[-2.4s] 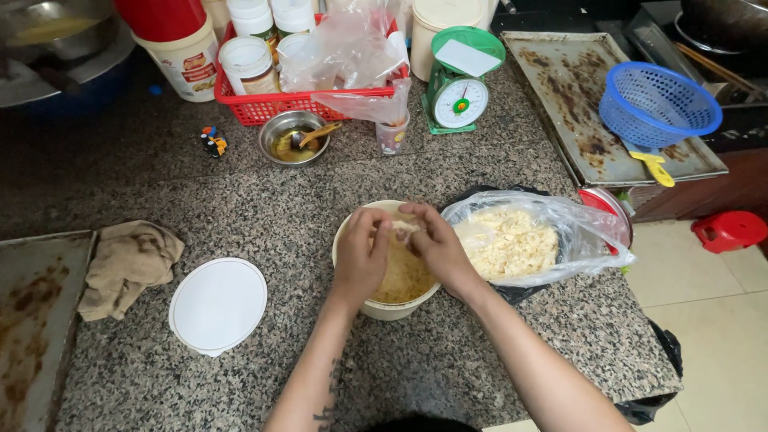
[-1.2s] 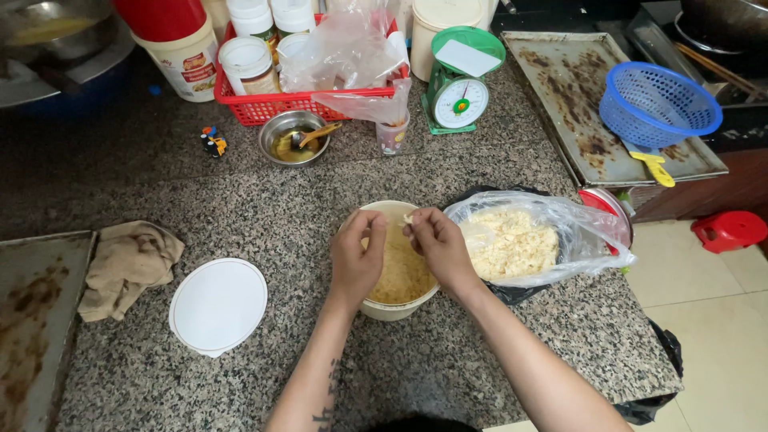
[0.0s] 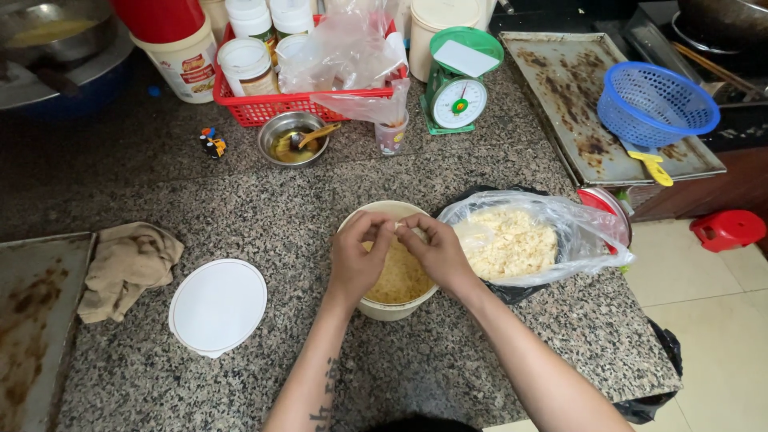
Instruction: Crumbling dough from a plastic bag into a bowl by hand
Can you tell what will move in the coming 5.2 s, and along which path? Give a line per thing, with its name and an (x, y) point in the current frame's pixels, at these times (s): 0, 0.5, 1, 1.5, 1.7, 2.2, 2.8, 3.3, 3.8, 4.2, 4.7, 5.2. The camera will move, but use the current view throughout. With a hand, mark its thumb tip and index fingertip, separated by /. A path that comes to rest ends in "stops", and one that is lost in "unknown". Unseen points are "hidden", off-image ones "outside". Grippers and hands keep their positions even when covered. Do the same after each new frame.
left hand: (390, 223)/(394, 222) (361, 214)/(370, 220) (388, 221)/(391, 227) (386, 222)/(389, 228) (387, 222)/(390, 229) (385, 223)/(387, 232) (390, 229)/(392, 233) (372, 227)/(374, 228) (401, 229)/(399, 224) (394, 229)/(391, 228) (390, 228)/(390, 232) (386, 224)/(388, 229)
right hand: (392, 228)/(387, 227) (411, 221)/(406, 225) (394, 228)/(392, 226) (393, 228)/(390, 227) (391, 228)/(389, 229) (407, 223)/(401, 227) (390, 227)/(393, 226) (411, 217)/(407, 223) (396, 225)/(393, 226) (388, 234)/(390, 230) (394, 232)/(391, 226) (396, 228)/(395, 228)

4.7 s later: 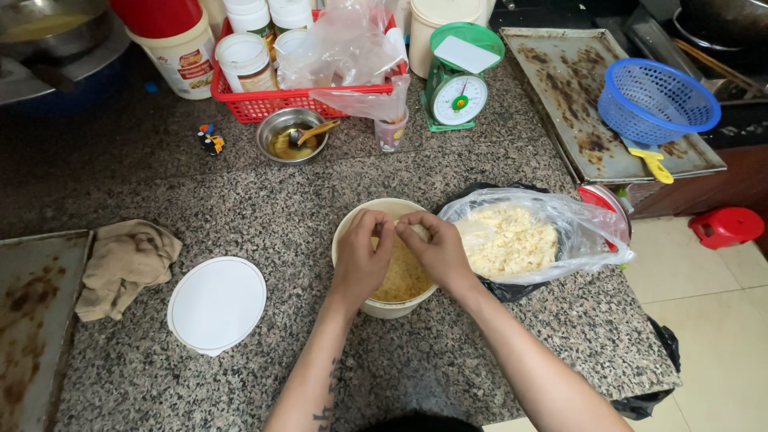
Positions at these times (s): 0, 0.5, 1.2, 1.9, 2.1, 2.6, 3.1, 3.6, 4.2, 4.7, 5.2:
small clump of pale dough: (397, 223) (404, 226) (409, 228) (405, 225) (402, 223) (404, 221) (411, 224) (412, 233) (395, 221) stops
left hand: (391, 225)/(390, 229) (387, 221)/(388, 226) (402, 232)/(404, 226) (378, 217)/(380, 220) (396, 224)/(393, 226) (378, 218)/(381, 226) (380, 220)/(382, 227) (403, 234)/(403, 225) (375, 218)/(380, 223) (370, 216)/(376, 219) (388, 219)/(388, 224)
right hand: (394, 228)/(392, 222) (396, 225)/(396, 225) (408, 238)/(404, 192) (404, 224)/(399, 221) (405, 221)/(399, 220) (410, 217)/(404, 220) (408, 222)/(403, 223) (417, 215)/(408, 197) (413, 218)/(400, 217) (406, 223)/(402, 228) (392, 228)/(391, 225)

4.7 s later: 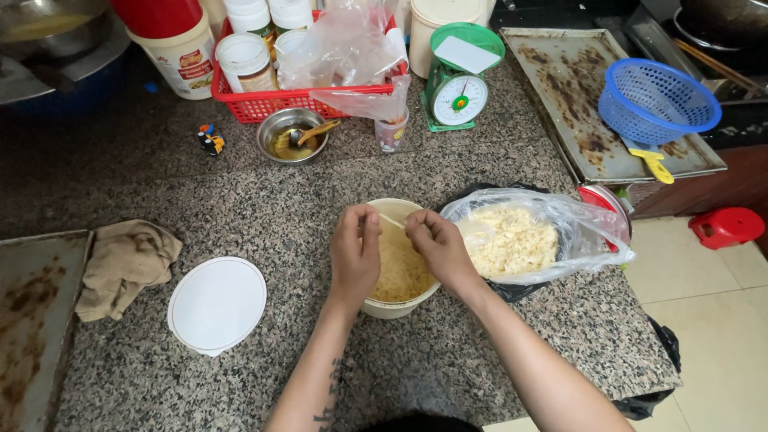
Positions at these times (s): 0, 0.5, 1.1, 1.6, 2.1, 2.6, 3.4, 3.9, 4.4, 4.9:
small clump of pale dough: (398, 223) (397, 223) (396, 221) (411, 219) (399, 220) (422, 222) (422, 228) (402, 229) (395, 217) (393, 215)
left hand: (372, 216)/(378, 219) (389, 220)/(390, 224) (395, 227)/(394, 230) (364, 219)/(367, 222) (396, 230)/(397, 232) (369, 218)/(376, 228) (368, 215)/(376, 229) (407, 239)/(405, 230) (390, 214)/(388, 218) (393, 217)/(391, 219)
right hand: (407, 223)/(403, 228) (394, 229)/(393, 225) (395, 225)/(394, 223) (417, 212)/(413, 216) (400, 220)/(400, 220) (412, 214)/(412, 212) (396, 226)/(398, 220) (407, 209)/(395, 199) (400, 210)/(390, 204) (399, 216)/(393, 199)

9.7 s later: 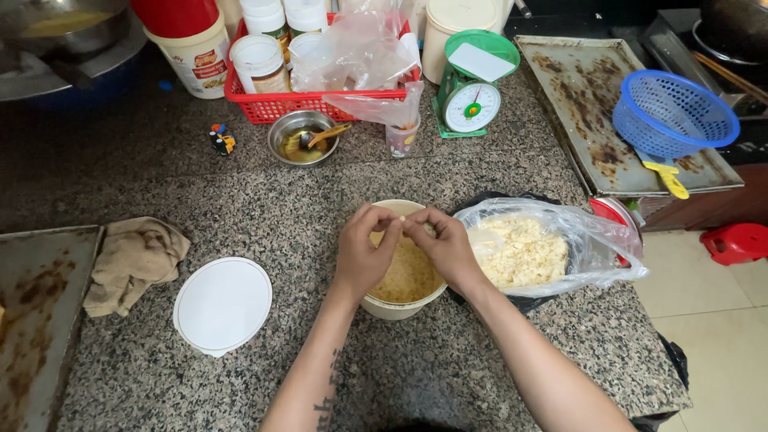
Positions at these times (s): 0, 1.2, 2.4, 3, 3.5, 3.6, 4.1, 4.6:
left hand: (401, 222)/(398, 225) (386, 216)/(388, 219) (393, 220)/(392, 226) (398, 221)/(398, 227) (400, 224)/(399, 228) (399, 225)/(398, 230) (397, 221)/(391, 230) (386, 218)/(387, 224)
right hand: (400, 222)/(399, 223) (424, 211)/(416, 222) (408, 222)/(405, 223) (408, 221)/(405, 223) (404, 221)/(403, 220) (400, 221)/(401, 222) (412, 216)/(409, 220) (416, 217)/(413, 220)

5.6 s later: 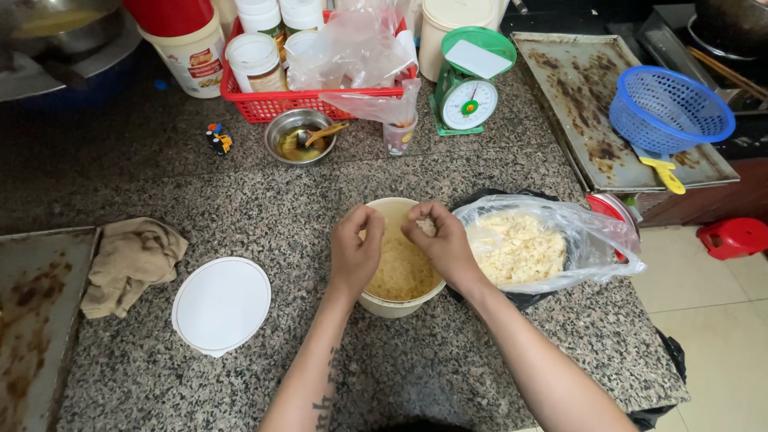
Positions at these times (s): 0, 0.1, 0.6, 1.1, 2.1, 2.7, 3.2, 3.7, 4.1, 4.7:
small clump of pale dough: (424, 224) (422, 226) (414, 226) (404, 216) (405, 219) (414, 218) (412, 224) (424, 222) (421, 223) (411, 234)
left hand: (378, 215)/(383, 231) (388, 220)/(386, 231) (392, 219)/(394, 219) (392, 217)/(393, 213) (398, 222)/(398, 226) (380, 213)/(383, 217) (393, 220)/(396, 226) (379, 216)/(382, 222) (386, 225)/(382, 216) (403, 229)/(403, 228)
right hand: (404, 226)/(409, 216) (400, 230)/(409, 203) (415, 226)/(406, 199) (406, 220)/(400, 221) (402, 223)/(400, 224) (415, 218)/(413, 220) (398, 226)/(397, 222) (415, 214)/(413, 216) (414, 228)/(409, 199) (410, 216)/(396, 207)

